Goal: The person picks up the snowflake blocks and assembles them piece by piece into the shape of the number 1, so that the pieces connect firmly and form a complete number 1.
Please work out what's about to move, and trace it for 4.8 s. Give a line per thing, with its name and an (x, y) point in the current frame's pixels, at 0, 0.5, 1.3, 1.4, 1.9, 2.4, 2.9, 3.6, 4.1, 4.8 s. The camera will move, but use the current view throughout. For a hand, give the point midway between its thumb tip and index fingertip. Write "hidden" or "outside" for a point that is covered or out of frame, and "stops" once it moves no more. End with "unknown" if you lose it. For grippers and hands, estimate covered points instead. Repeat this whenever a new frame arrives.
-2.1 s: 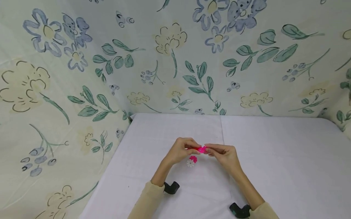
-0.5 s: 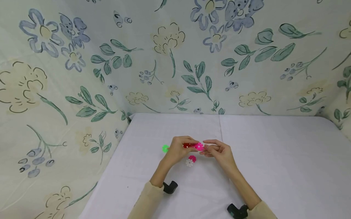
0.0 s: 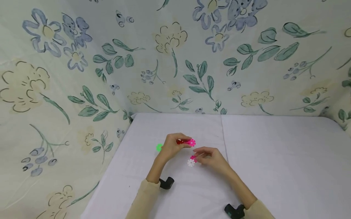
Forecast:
chain of green, pink and red snowflake blocks: (182, 142) (181, 141) (183, 144) (183, 144) (186, 145) (186, 144) (186, 145) (186, 145) stops
white snowflake block: (191, 162) (190, 163) (198, 160) (199, 158) (206, 147) (205, 147) (204, 145) stops
left hand: (194, 143) (194, 143) (196, 146) (197, 146) (199, 147) stops
right hand: (198, 156) (192, 164) (201, 160) (203, 158) (209, 146) stops

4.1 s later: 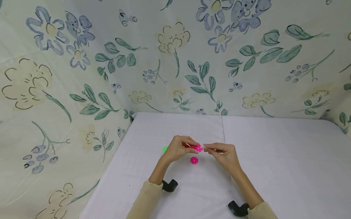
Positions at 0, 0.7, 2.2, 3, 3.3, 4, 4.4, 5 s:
white snowflake block: (204, 148) (203, 146) (194, 143) (195, 144) (196, 144) stops
pink snowflake block: (194, 161) (194, 161) (194, 161) (194, 161) (195, 162) (205, 147) (205, 145) (205, 144)
left hand: (202, 149) (202, 147) (197, 142) (198, 144) stops
right hand: (209, 149) (208, 147) (200, 153) (197, 162) (198, 163) (209, 147) (210, 145) (210, 144)

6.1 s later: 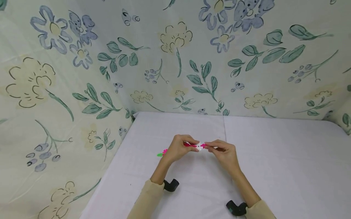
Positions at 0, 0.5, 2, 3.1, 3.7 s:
chain of green, pink and red snowflake blocks: (188, 144) (190, 145) (201, 156) (205, 153) (204, 152)
white snowflake block: (200, 147) (201, 145) (204, 134) stops
pink snowflake block: (204, 145) (206, 144) (204, 129) stops
left hand: (202, 147) (203, 146) (205, 138) stops
right hand: (210, 147) (211, 144) (209, 140) (212, 138) (211, 138)

